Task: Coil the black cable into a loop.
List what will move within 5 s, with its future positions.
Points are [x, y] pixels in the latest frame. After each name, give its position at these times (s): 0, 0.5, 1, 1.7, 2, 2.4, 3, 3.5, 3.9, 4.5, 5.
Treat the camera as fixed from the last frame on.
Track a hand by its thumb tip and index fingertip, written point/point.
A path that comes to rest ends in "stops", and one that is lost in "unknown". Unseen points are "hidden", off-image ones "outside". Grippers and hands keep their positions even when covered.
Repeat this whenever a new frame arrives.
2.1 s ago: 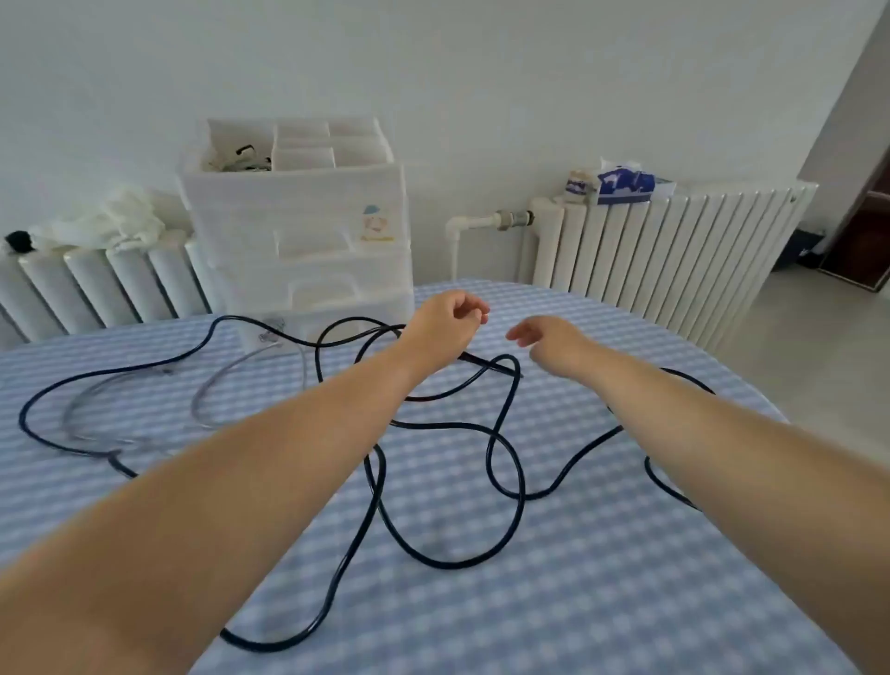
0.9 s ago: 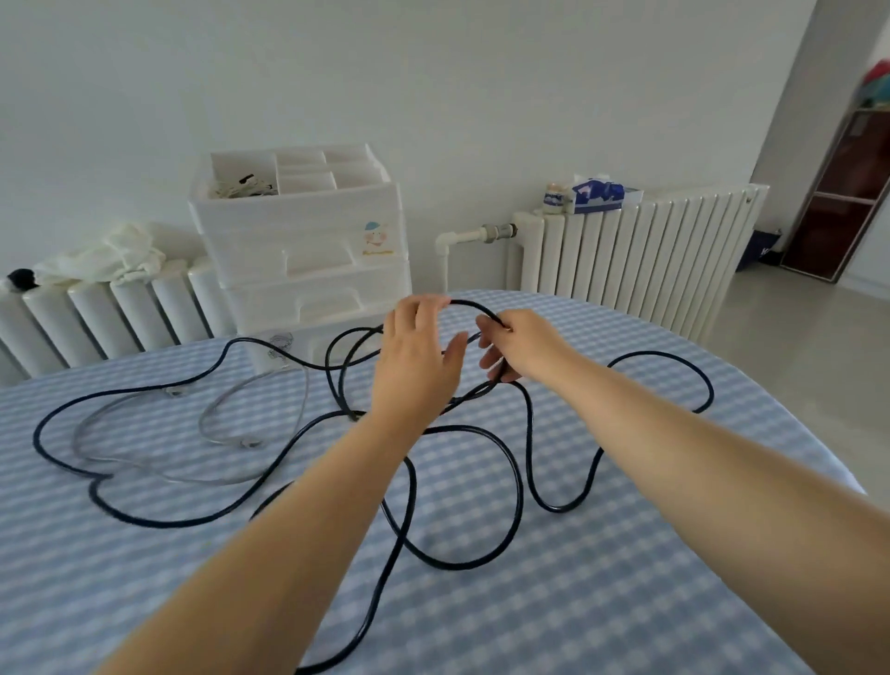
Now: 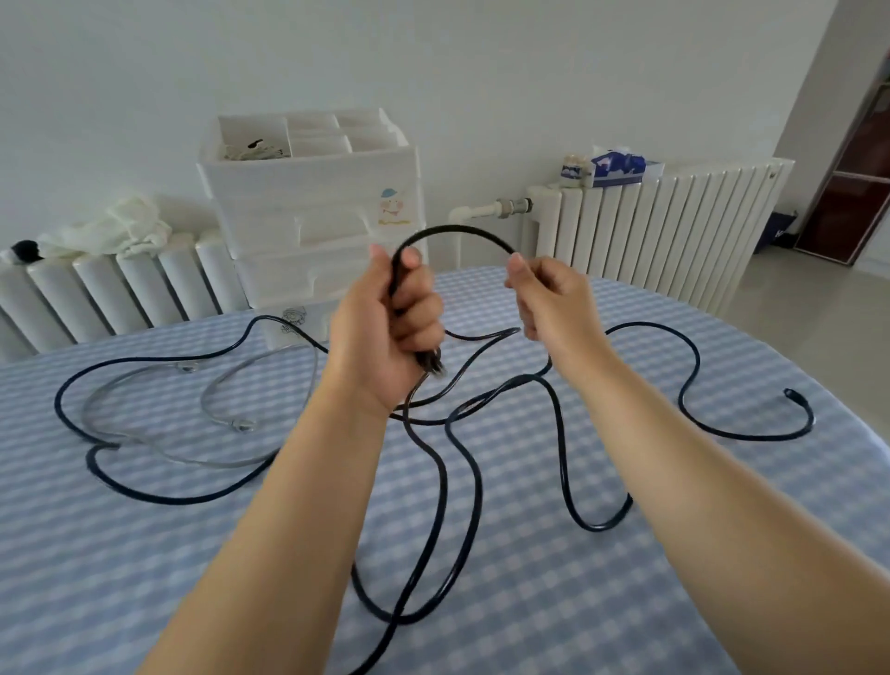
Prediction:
black cable: [452, 230] [411, 367] [442, 336] [497, 349] [483, 333] [416, 344] [425, 388] [496, 352] [506, 338] [428, 297] [367, 297]
left hand: [390, 245]/[411, 266] [406, 266]/[435, 264] [423, 275]/[435, 310] [423, 259]/[470, 293] [396, 250]/[448, 272] [357, 253]/[390, 263] [434, 267]/[454, 303] [450, 272]/[464, 328] [427, 253]/[486, 281] [350, 261]/[382, 236] [290, 268]/[318, 239]
right hand: [509, 257]/[510, 290] [432, 368]/[412, 346] [412, 345]/[424, 350] [486, 252]/[490, 261] [472, 286]/[455, 275] [416, 380]/[408, 333] [444, 315]/[456, 326] [472, 275]/[470, 293] [498, 246]/[471, 273] [426, 338]/[403, 316] [439, 345]/[433, 342]

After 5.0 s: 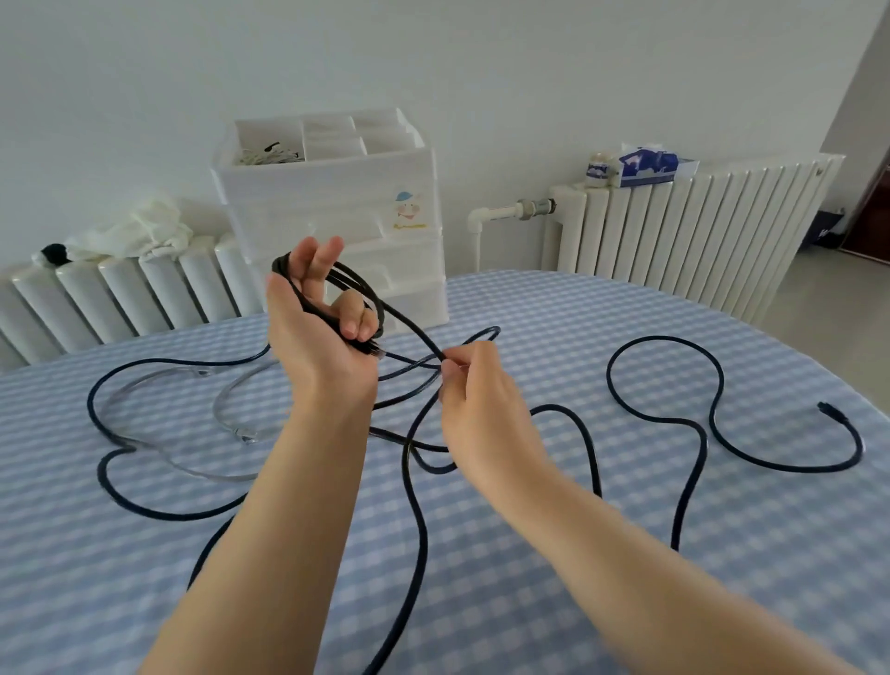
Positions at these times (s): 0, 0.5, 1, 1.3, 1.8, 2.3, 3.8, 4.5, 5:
black cable: [373, 309] [393, 255] [425, 362] [420, 325] [498, 356] [439, 305] [467, 350] [531, 394] [472, 321]
left hand: [294, 279]/[324, 249] [407, 270]/[425, 251] [380, 270]/[423, 285] [391, 279]/[428, 319] [445, 274]/[476, 339] [326, 243]/[401, 228] [476, 277]/[490, 368] [510, 316]/[534, 348] [400, 245]/[453, 232]
right hand: [449, 361]/[443, 356] [436, 394]/[430, 382] [414, 379]/[409, 355] [452, 319]/[435, 362] [503, 265]/[520, 310] [487, 335]/[462, 353] [472, 332]/[489, 310] [526, 270]/[530, 345] [481, 323]/[474, 384]

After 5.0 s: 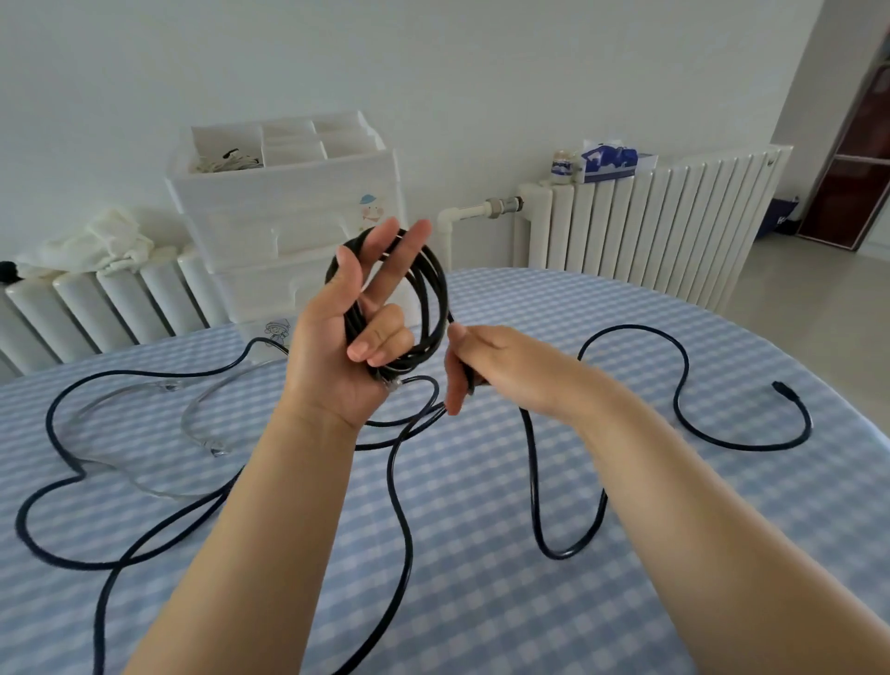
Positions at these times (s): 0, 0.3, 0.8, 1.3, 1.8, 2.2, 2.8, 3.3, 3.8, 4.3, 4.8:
black cable: [434, 320] [370, 305] [337, 332] [349, 276] [423, 370] [494, 381] [490, 360] [374, 341] [338, 286] [383, 280] [484, 342]
left hand: [356, 248]/[408, 233] [304, 238]/[315, 208] [293, 246]/[314, 241] [367, 259]/[381, 259] [424, 286]/[474, 367] [477, 353]/[475, 366] [431, 293]/[483, 291] [343, 260]/[358, 228] [366, 272]/[376, 247] [401, 265]/[405, 332] [452, 305]/[447, 360]
right hand: [444, 322]/[441, 383] [456, 359]/[464, 376] [425, 383]/[422, 383] [396, 390]/[393, 380] [428, 335]/[440, 330] [457, 303]/[444, 306] [467, 265]/[457, 330] [442, 359]/[430, 366] [420, 387]/[403, 369] [403, 343]/[409, 328] [481, 260]/[470, 341]

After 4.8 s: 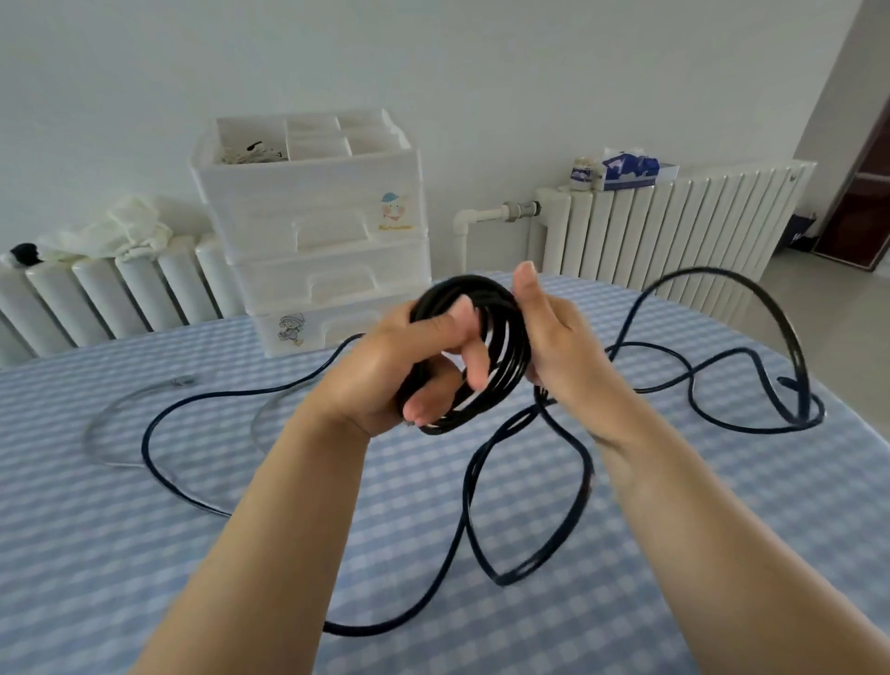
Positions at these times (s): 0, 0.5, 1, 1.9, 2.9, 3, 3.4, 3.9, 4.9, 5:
black cable: [509, 348] [489, 356] [340, 312] [359, 279] [445, 364] [448, 366] [459, 369] [442, 331] [480, 394] [491, 394]
left hand: [479, 309]/[472, 364] [459, 305]/[456, 306] [330, 254]/[311, 259] [405, 270]/[402, 237] [489, 428]/[458, 404] [484, 409]/[447, 410] [445, 330]/[443, 379] [403, 261]/[412, 316] [418, 259]/[450, 347] [403, 260]/[455, 348]
right hand: [510, 265]/[494, 346] [491, 303]/[459, 330] [446, 449]/[432, 413] [416, 415]/[426, 424] [460, 363]/[483, 340] [463, 364]/[494, 351] [472, 349]/[460, 287] [481, 417]/[498, 387] [474, 332]/[475, 283] [484, 334]/[468, 300]

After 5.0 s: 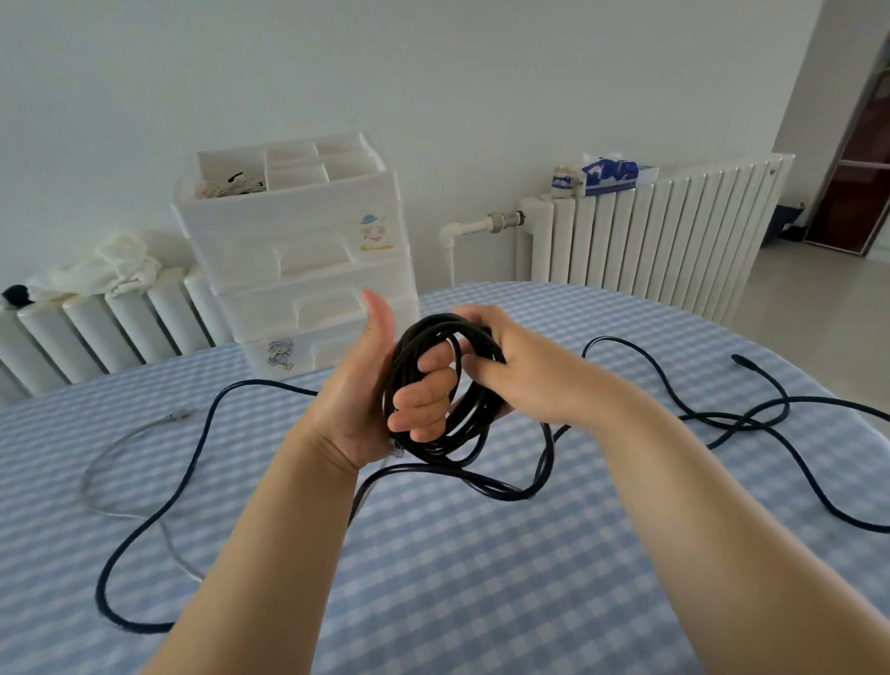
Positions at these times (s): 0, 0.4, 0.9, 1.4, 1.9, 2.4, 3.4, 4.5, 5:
black cable: [470, 411] [472, 398] [479, 401] [489, 401] [453, 351] [302, 312] [330, 294] [471, 360] [380, 335]
left hand: [372, 285]/[428, 369] [453, 330]/[441, 364] [469, 359]/[431, 387] [429, 298]/[453, 379] [356, 273]/[394, 322] [184, 303]/[211, 311] [327, 296]/[370, 346] [382, 274]/[435, 353] [282, 313]/[308, 327]
right hand: [462, 351]/[445, 318] [459, 334]/[448, 360] [461, 329]/[495, 372] [491, 320]/[504, 364] [473, 303]/[448, 341] [444, 445]/[406, 391] [398, 409]/[418, 424] [502, 273]/[491, 317] [432, 364]/[404, 342]

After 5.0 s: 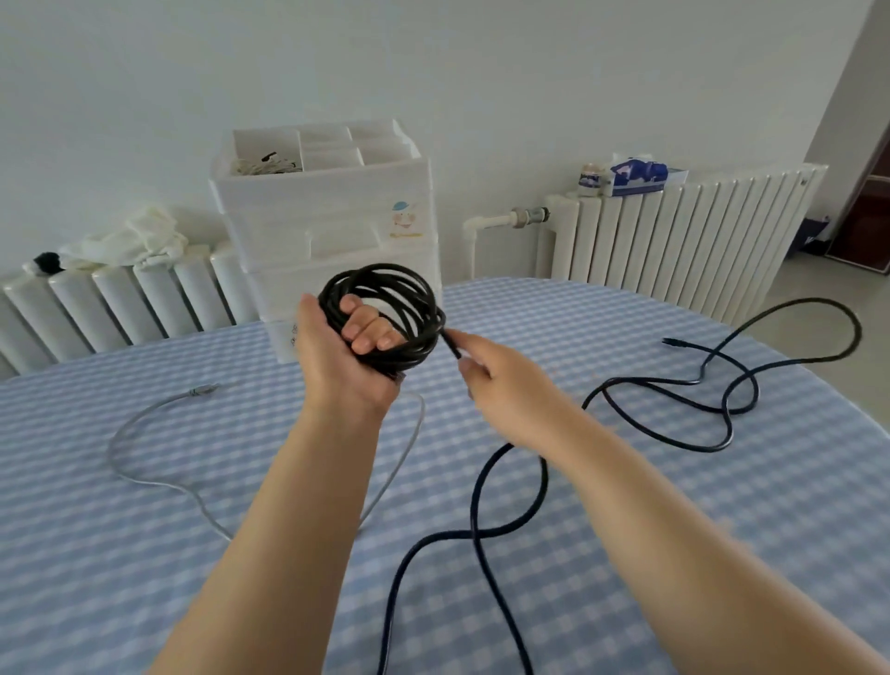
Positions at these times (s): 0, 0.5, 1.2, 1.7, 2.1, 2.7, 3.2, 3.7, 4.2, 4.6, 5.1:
black cable: [414, 320] [368, 277] [472, 396] [494, 403] [499, 396] [437, 311] [379, 288] [421, 292] [473, 353] [438, 292] [464, 338]
left hand: [319, 292]/[346, 307] [299, 260]/[363, 307] [462, 306]/[468, 395] [503, 381]/[463, 420] [479, 351]/[466, 381] [373, 280]/[402, 257] [341, 279]/[361, 256] [458, 291]/[447, 305] [531, 412]/[512, 387] [463, 322]/[450, 295] [467, 345]/[420, 393]
right hand: [463, 352]/[435, 329] [435, 405]/[411, 378] [458, 335]/[469, 318] [486, 328]/[489, 313] [505, 308]/[507, 349] [509, 361]/[497, 349] [456, 419]/[450, 409] [438, 402]/[463, 411] [470, 381]/[490, 376] [487, 397]/[517, 359] [475, 367]/[477, 309]

